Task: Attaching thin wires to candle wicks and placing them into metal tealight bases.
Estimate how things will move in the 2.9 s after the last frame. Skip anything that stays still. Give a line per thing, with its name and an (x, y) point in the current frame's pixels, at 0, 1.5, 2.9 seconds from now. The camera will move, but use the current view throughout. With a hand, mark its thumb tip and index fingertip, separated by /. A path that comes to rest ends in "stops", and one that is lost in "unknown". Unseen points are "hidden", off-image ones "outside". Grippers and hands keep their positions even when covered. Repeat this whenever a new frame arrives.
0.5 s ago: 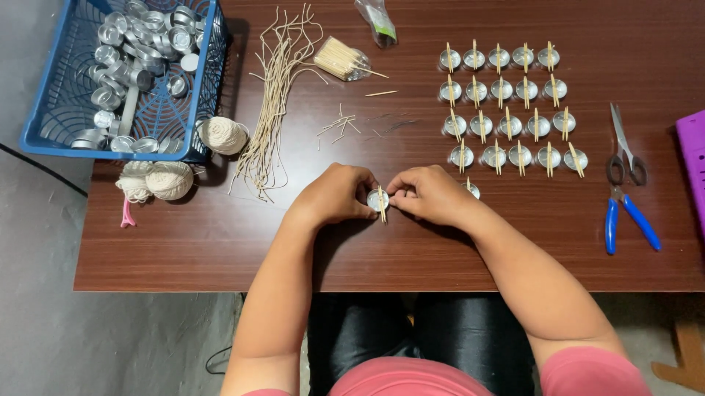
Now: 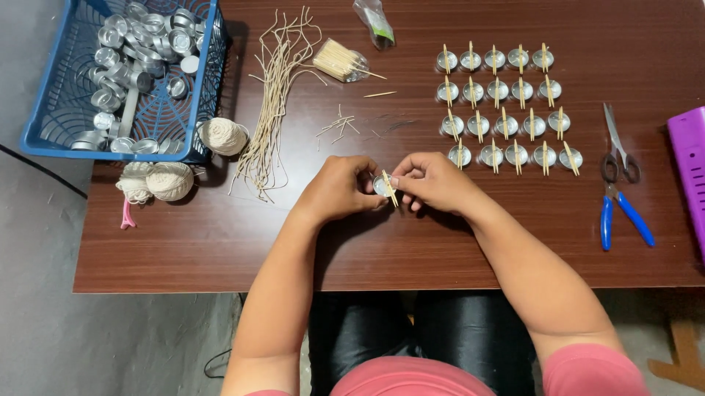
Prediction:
metal tealight base with wick and wooden sticks: (386, 186) (502, 195) (502, 195)
right hand: (397, 186)/(394, 181) (522, 212)/(524, 202) (496, 221)/(527, 186)

